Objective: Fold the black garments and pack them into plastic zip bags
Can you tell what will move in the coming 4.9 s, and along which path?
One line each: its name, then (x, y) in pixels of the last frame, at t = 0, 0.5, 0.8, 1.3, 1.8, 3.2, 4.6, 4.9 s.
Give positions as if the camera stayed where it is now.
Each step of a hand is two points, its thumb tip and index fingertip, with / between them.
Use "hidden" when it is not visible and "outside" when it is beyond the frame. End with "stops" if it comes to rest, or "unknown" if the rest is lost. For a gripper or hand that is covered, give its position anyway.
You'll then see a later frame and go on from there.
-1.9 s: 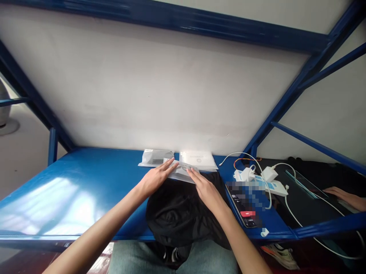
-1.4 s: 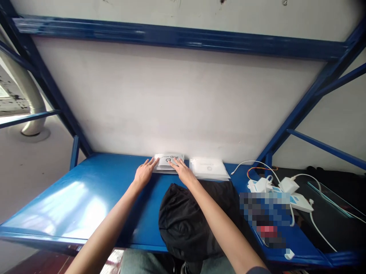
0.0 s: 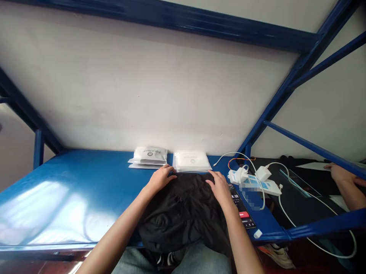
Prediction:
black garment: (186, 209) (188, 210) (187, 215) (186, 223) (184, 224) (185, 208) (174, 209) (178, 207)
left hand: (175, 176)/(175, 173) (171, 183)/(172, 183) (169, 198)/(173, 198) (151, 250)/(156, 236) (144, 234)/(149, 232) (155, 197)/(152, 202) (123, 192)/(127, 190) (126, 193)/(130, 191)
right hand: (209, 179)/(207, 170) (223, 193)/(215, 190) (224, 199)/(214, 199) (224, 255)/(216, 238) (229, 254)/(218, 239) (217, 204)/(215, 200) (137, 199)/(142, 197) (163, 192)/(157, 188)

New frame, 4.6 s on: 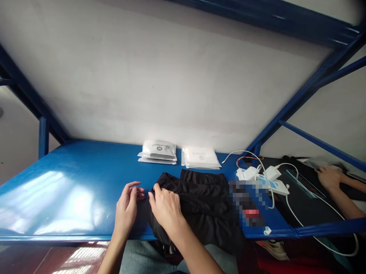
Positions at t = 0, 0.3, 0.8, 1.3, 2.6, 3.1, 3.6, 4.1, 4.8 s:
black garment: (192, 205) (202, 205) (205, 202) (204, 202) (220, 198) (224, 196) (218, 196) (218, 195) (214, 206)
frosted zip bag with logo: (201, 157) (201, 157) (201, 157) (201, 157) (201, 157) (201, 157) (201, 157) (202, 157) (206, 176)
left hand: (137, 187)/(139, 184) (140, 187)/(142, 185) (145, 187)/(145, 184) (146, 187)/(145, 184) (222, 199)/(208, 180) (229, 205)/(211, 175) (198, 167)/(199, 166) (192, 162)/(194, 162) (197, 185)/(195, 187)
right hand: (151, 194)/(154, 192) (180, 189)/(173, 184) (210, 199)/(206, 190) (176, 201)/(184, 183) (235, 200)/(234, 192) (237, 199)/(240, 187) (226, 195)/(230, 181) (225, 196)/(224, 184) (222, 201)/(219, 188)

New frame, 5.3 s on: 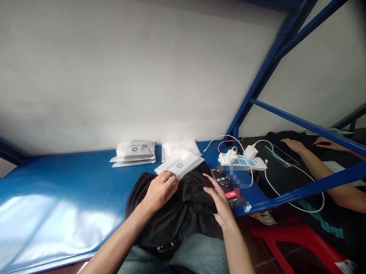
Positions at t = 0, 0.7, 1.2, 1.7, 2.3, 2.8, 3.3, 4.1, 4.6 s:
black garment: (195, 191) (193, 200) (193, 198) (195, 189) (190, 187) (186, 179) hidden hidden hidden
frosted zip bag with logo: (179, 165) (178, 168) (179, 166) (179, 169) (177, 170) (180, 167) (184, 170) (195, 164) (192, 169)
left hand: (176, 182)/(176, 185) (174, 184)/(178, 181) (177, 182)/(180, 178) (180, 185)/(184, 180) (181, 186)/(186, 179) (182, 188)/(188, 181) (177, 195)/(174, 195) (176, 182)/(174, 178) (179, 190)/(178, 188)
right hand: (206, 187)/(205, 174) (201, 194)/(197, 180) (201, 191)/(198, 177) (202, 183)/(204, 172) (189, 180)/(197, 170) (187, 173)/(196, 164) (196, 175)/(201, 178) (195, 175)/(204, 178) (196, 176)/(203, 175)

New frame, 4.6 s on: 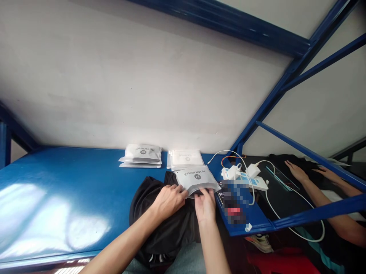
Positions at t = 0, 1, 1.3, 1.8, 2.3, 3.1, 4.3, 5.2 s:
frosted zip bag with logo: (197, 179) (193, 178) (193, 179) (192, 179) (189, 179) (188, 177) (184, 175) (185, 177)
left hand: (183, 198)/(182, 197) (173, 184)/(176, 189) (173, 183)/(176, 188) (172, 182)/(174, 186) (172, 184)/(176, 189) (172, 187)/(173, 190) (164, 181)/(168, 181) (166, 184)/(168, 187)
right hand: (201, 186)/(208, 186) (191, 198)/(188, 184) (195, 201)/(190, 192) (194, 193)/(189, 191) (198, 189)/(189, 181) (187, 190)/(186, 186) (192, 186)/(189, 184) (167, 187)/(167, 187)

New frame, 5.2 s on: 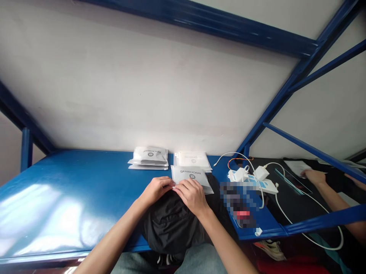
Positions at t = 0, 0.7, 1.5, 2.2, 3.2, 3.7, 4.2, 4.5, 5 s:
frosted zip bag with logo: (192, 178) (187, 177) (153, 152) (149, 150) stops
black garment: (181, 217) (181, 217) (181, 217) (181, 217) (187, 208) (187, 209) (190, 216) (185, 220) (186, 224)
left hand: (173, 186)/(175, 188) (165, 177)/(169, 178) (144, 170)/(147, 169) (148, 170)/(150, 170) (178, 175)/(175, 173) (175, 183)/(176, 183) (175, 214)/(180, 209) (153, 257)/(164, 243) (155, 245)/(159, 234)
right hand: (174, 188)/(174, 188) (209, 191)/(206, 194) (175, 161)/(163, 149) (152, 162)/(150, 150) (213, 178)/(211, 176) (222, 188)/(218, 188) (223, 214)/(215, 204) (230, 254)/(220, 232) (240, 249)/(227, 237)

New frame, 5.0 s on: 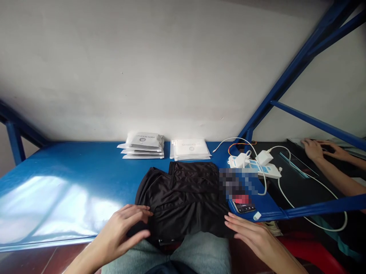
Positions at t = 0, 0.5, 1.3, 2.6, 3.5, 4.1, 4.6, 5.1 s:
black garment: (184, 209) (188, 212) (179, 190) (172, 185) (154, 186) (192, 186) (194, 189) (202, 184)
left hand: (148, 234)/(153, 223) (147, 221)/(155, 217) (157, 176)/(154, 179) (139, 169)/(141, 161) (151, 185)/(155, 185) (186, 202)/(194, 187) (160, 195)/(159, 174) (193, 201)/(199, 189)
right hand: (237, 234)/(224, 223) (240, 222)/(230, 213) (189, 196)/(187, 180) (193, 185)/(192, 171) (158, 199)/(154, 173) (202, 196)/(216, 179) (172, 201)/(177, 179) (216, 187)/(215, 174)

